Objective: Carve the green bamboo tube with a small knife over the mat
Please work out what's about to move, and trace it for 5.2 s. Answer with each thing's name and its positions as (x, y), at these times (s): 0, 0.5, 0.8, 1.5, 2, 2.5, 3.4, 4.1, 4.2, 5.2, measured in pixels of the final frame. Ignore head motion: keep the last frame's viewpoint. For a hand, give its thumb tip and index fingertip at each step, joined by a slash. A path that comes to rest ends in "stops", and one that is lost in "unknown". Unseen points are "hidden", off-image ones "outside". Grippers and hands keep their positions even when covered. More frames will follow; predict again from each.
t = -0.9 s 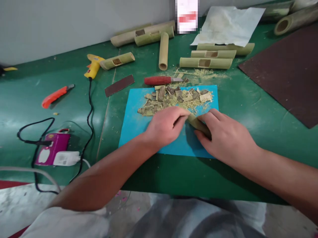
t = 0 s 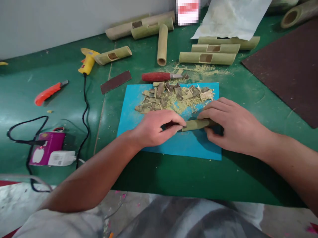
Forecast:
small dark folded sandpaper piece: (169, 125) (172, 127) (172, 128) (168, 124) (174, 124) (173, 134) (171, 133) (171, 130) (168, 131) (169, 125)
left hand: (180, 125)/(184, 126) (181, 126)/(183, 129) (181, 126)/(183, 129) (176, 124)/(176, 128) (179, 125)/(182, 123) (181, 133)/(184, 133) (179, 130)/(183, 133) (182, 128)/(183, 131) (181, 127)/(182, 130) (181, 126)/(182, 129)
right hand: (208, 127)/(199, 122) (199, 129)/(201, 125) (200, 130)/(201, 126) (201, 127)/(202, 123) (203, 125)/(203, 123) (202, 127)/(202, 124) (203, 127)/(204, 125) (201, 128)/(203, 125) stops

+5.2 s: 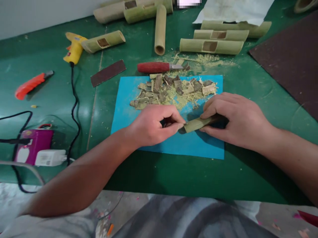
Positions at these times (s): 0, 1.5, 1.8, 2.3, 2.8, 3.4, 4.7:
green bamboo tube with a cut-out notch: (203, 122) (202, 120) (200, 120) (202, 115) (202, 115) (203, 118) (207, 116)
small dark folded sandpaper piece: (170, 122) (171, 112) (170, 109) (172, 108) (175, 109) (175, 121) (174, 127)
left hand: (183, 123)/(183, 125) (178, 112)/(182, 111) (177, 107)/(180, 105) (176, 108)/(180, 107) (179, 109)/(183, 107) (183, 119)/(188, 118) (183, 121)/(191, 117)
right hand: (204, 126)/(206, 122) (209, 125)/(208, 121) (205, 127)/(205, 121) (212, 121)/(204, 114) (211, 119)/(202, 115) (221, 119)/(209, 120) (212, 126)/(210, 106)

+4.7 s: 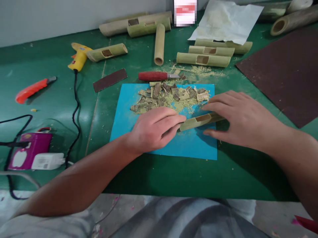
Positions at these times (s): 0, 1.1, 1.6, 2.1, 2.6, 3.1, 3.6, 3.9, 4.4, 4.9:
green bamboo tube with a cut-out notch: (200, 120) (193, 123) (208, 125) (234, 122) (212, 121) (200, 121) (198, 127) (198, 128) (199, 129) (199, 130)
small dark folded sandpaper piece: (170, 130) (170, 125) (171, 124) (174, 120) (172, 116) (170, 125) hidden hidden hidden (172, 135)
blue mat: (165, 120) (165, 120) (180, 121) (201, 119) stops
left hand: (178, 124)/(185, 121) (177, 122)/(183, 118) (176, 122)/(183, 118) (176, 121)/(183, 116) (175, 118)/(181, 115) (179, 122)/(183, 123) (184, 129)/(188, 128) (184, 131)/(188, 131) (182, 129)/(188, 130) (184, 131)/(189, 132)
right hand: (205, 129)/(203, 111) (196, 148)/(193, 112) (214, 149)/(209, 112) (245, 134)/(236, 110) (226, 123)/(217, 118) (204, 127)/(202, 117) (201, 128)/(198, 125) (200, 129)/(200, 127) (201, 128)/(201, 129) (200, 131)/(198, 129)

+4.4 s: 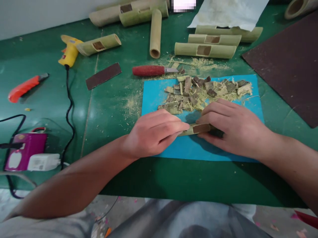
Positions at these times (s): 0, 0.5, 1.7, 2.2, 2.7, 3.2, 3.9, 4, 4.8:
green bamboo tube with a cut-out notch: (199, 129) (199, 131) (200, 129) (197, 121) (194, 126) stops
small dark folded sandpaper piece: hidden (170, 136) (175, 122) (167, 107) (168, 107) (167, 105) (167, 108) (167, 111) (164, 117)
left hand: (180, 130)/(187, 131) (183, 132)/(188, 133) (174, 123)/(184, 121) (166, 107)/(169, 102) (170, 107)/(173, 103) (167, 107)/(170, 103) (172, 109)/(174, 105) (173, 110)/(175, 106) (175, 113)/(177, 114)
right hand: (202, 129)/(201, 129) (200, 132)/(199, 129) (216, 132)/(210, 123) (209, 132)/(210, 131) (201, 138)/(202, 133) (200, 138)/(202, 133) (200, 138)/(202, 133) (199, 138)/(204, 135) (199, 137)/(204, 137)

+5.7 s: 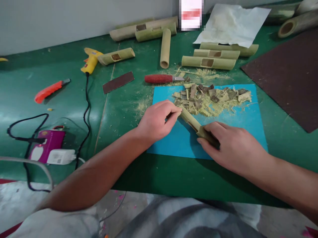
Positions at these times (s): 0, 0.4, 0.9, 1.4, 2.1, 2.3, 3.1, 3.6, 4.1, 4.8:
small dark folded sandpaper piece: (169, 117) (172, 121) (168, 114) (174, 123) (178, 128) (178, 128) (170, 117) (174, 123) (178, 129) (175, 125)

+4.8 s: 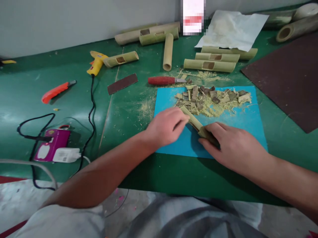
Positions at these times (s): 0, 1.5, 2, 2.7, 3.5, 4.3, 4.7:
small dark folded sandpaper piece: (177, 124) (171, 114) (170, 115) (168, 113) (182, 129) (176, 120) (184, 130)
blue mat: (207, 121) (207, 121) (207, 121) (212, 125) stops
left hand: (187, 119)/(186, 123) (181, 112)/(181, 115) (184, 116)/(183, 120) (178, 110)/(179, 112) (189, 121)/(189, 122) stops

